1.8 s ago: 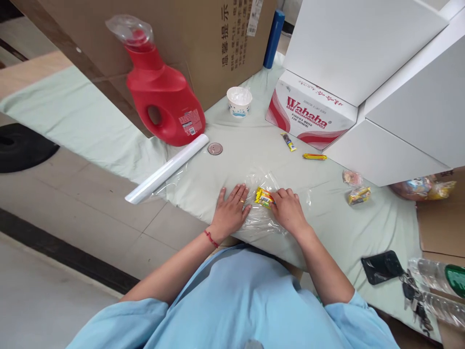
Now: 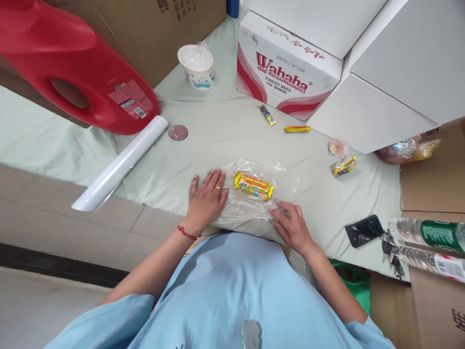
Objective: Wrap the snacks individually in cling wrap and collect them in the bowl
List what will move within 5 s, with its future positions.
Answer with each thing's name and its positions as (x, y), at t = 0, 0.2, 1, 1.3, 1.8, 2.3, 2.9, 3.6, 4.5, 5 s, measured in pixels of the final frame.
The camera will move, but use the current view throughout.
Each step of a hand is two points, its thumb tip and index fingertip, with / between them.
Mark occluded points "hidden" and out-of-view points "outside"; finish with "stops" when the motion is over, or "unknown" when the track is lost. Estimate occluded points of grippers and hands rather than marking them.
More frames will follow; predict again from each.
clear cling wrap sheet: (254, 193) (254, 193) (255, 196) (253, 196) (252, 197) (251, 198) (251, 199) (245, 200) (239, 201) (235, 206)
left hand: (226, 190)/(227, 172) (226, 189)/(227, 172) (226, 190)/(227, 172) (226, 190)/(227, 173) (226, 190)/(226, 172) (226, 190)/(227, 173) (225, 189)/(227, 174) (208, 192)/(213, 183) (161, 174)/(170, 177) (202, 179)/(193, 158)
right hand: (277, 221)/(271, 214) (277, 221)/(271, 223) (295, 217)/(292, 217) (289, 218)/(293, 218) (276, 229)/(276, 218) (281, 226)/(277, 219) (272, 242)/(274, 244) (280, 239)/(285, 242) (242, 160)/(241, 159) (232, 157)/(234, 158)

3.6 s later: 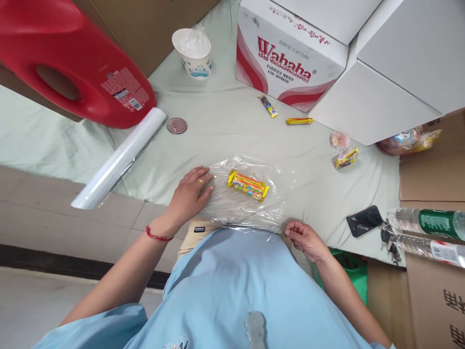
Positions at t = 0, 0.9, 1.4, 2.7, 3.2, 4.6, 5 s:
clear cling wrap sheet: (248, 194) (242, 195) (239, 200) (243, 202) (243, 202) (248, 187) (248, 186)
left hand: (211, 187)/(215, 177) (163, 169)/(172, 172) (205, 174)/(195, 151) (212, 190)/(222, 194) (201, 200)/(218, 188) (217, 169)/(219, 170) (206, 162)/(209, 156)
right hand: (285, 231)/(289, 234) (244, 153)/(244, 153) (236, 150)/(238, 152) (274, 207)/(263, 202) (285, 232)/(279, 221) (283, 195)/(284, 196) (288, 194)/(289, 182)

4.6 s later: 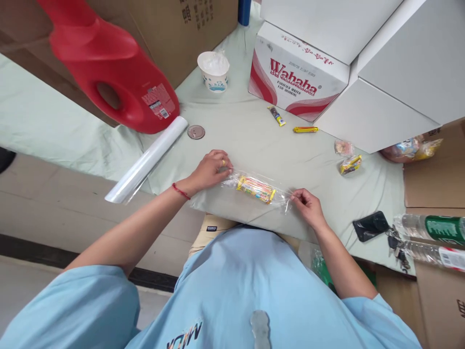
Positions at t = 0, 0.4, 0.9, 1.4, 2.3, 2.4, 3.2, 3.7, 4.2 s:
bunch of yellow snack packets: (256, 189) (256, 189) (252, 188) (259, 187) (259, 192) (258, 191) (257, 190) (260, 192) (281, 192)
clear cling wrap sheet: (257, 189) (258, 188) (255, 188) (266, 188) (263, 190) (260, 189) (258, 190) (260, 191) (281, 192)
left hand: (231, 171)/(232, 172) (221, 164)/(223, 160) (229, 180)/(224, 181) (261, 192)/(258, 180) (259, 199)/(263, 185) (258, 199)/(263, 186) (255, 203)/(265, 189) (259, 202)/(265, 190) (276, 181)/(284, 187)
right hand: (291, 197)/(292, 198) (295, 196)/(296, 185) (257, 193)/(244, 184) (258, 194)/(247, 186) (277, 181)/(282, 185) (264, 180)/(268, 185) (280, 178)/(276, 178) (267, 206)/(260, 194) (294, 193)/(281, 184)

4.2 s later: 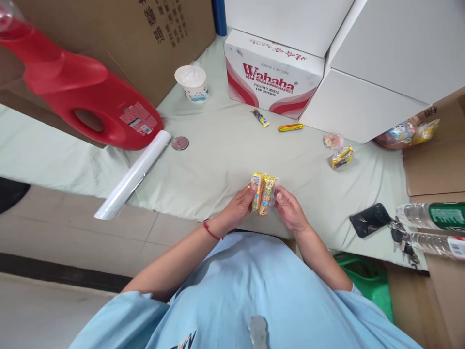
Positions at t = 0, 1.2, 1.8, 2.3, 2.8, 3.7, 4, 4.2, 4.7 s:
bunch of yellow snack packets: (264, 194) (323, 147) (319, 148) stops
clear cling wrap sheet: (264, 194) (323, 147) (319, 148) stops
white cling wrap roll: (134, 174) (134, 174) (140, 168) (161, 174) (239, 178) (229, 189) (228, 186) (235, 187) (236, 190)
clear cling wrap sheet: hidden hidden hidden hidden hidden (245, 185) (244, 179) (240, 182) (262, 180)
left hand: (255, 184)/(269, 188) (232, 208)/(237, 200) (111, 179)/(113, 182) (161, 187)/(157, 187) (236, 198)/(229, 193) (237, 202)/(231, 194) (224, 199)/(231, 191) (226, 187)/(241, 187) (228, 179)/(241, 186)
right hand: (275, 193)/(266, 185) (323, 139)/(324, 141) (323, 189)/(319, 189) (313, 187)/(309, 188) (257, 177)/(251, 187) (256, 172)/(257, 182) (251, 167)/(256, 178) (234, 174)/(241, 186) (295, 161)/(295, 169)

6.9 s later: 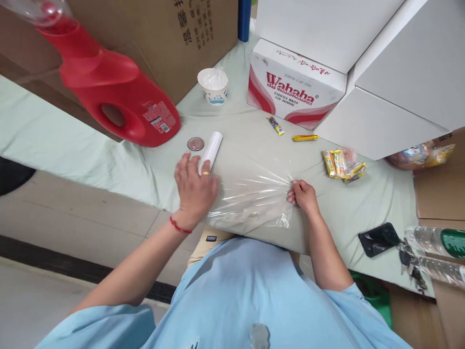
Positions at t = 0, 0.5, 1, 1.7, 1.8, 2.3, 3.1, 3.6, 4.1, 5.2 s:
yellow and orange snack stick: (304, 138) (304, 138) (304, 138) (299, 134) (296, 128) (279, 128) (259, 167) (261, 168) (260, 170) (244, 181)
small dark and yellow snack packet: (276, 125) (276, 125) (276, 125) (276, 125) (276, 125) (275, 131) (255, 173) (259, 173) (260, 174) (247, 185)
left hand: (217, 178)/(215, 164) (264, 208)/(268, 192) (265, 208)/(268, 193) (265, 209)/(267, 193) (265, 209)/(267, 193) (266, 209)/(267, 193) (266, 209)/(267, 193) (265, 209)/(267, 193) (263, 208)/(267, 193) (211, 169)/(203, 170)
right hand: (290, 180)/(292, 188) (301, 176)/(302, 185) (297, 164)/(298, 169) (302, 141)/(304, 140) (296, 134)/(299, 135) (279, 137)/(284, 132) (262, 172)/(264, 166) (264, 177)/(265, 169) (263, 179)/(263, 169) (242, 187)/(243, 168)

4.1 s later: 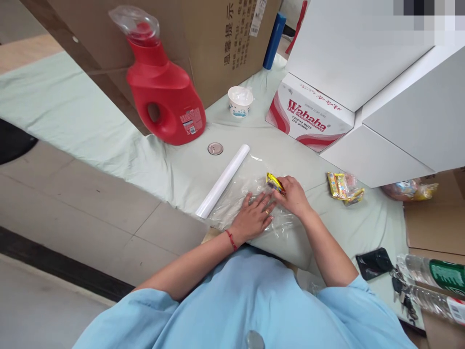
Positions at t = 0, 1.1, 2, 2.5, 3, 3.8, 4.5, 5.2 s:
white cling wrap roll: (223, 181) (220, 176) (184, 185) (181, 167) (176, 171) stops
clear cling wrap sheet: (260, 202) (259, 199) (269, 198) (268, 197) (278, 199) (272, 200) (269, 198) (270, 196)
yellow and orange snack stick: (275, 181) (257, 189) stops
small dark and yellow snack packet: (272, 185) (258, 194) (259, 194) hidden hidden hidden hidden (258, 195)
left hand: (272, 218)/(277, 203) (228, 174)/(219, 174) (190, 184)/(181, 187) (190, 169)/(181, 169) (274, 206)/(278, 192) (252, 179)/(247, 183) (242, 184)/(240, 185) (251, 184)/(255, 182)
right hand: (274, 189)/(274, 180) (253, 195)/(255, 178) stops

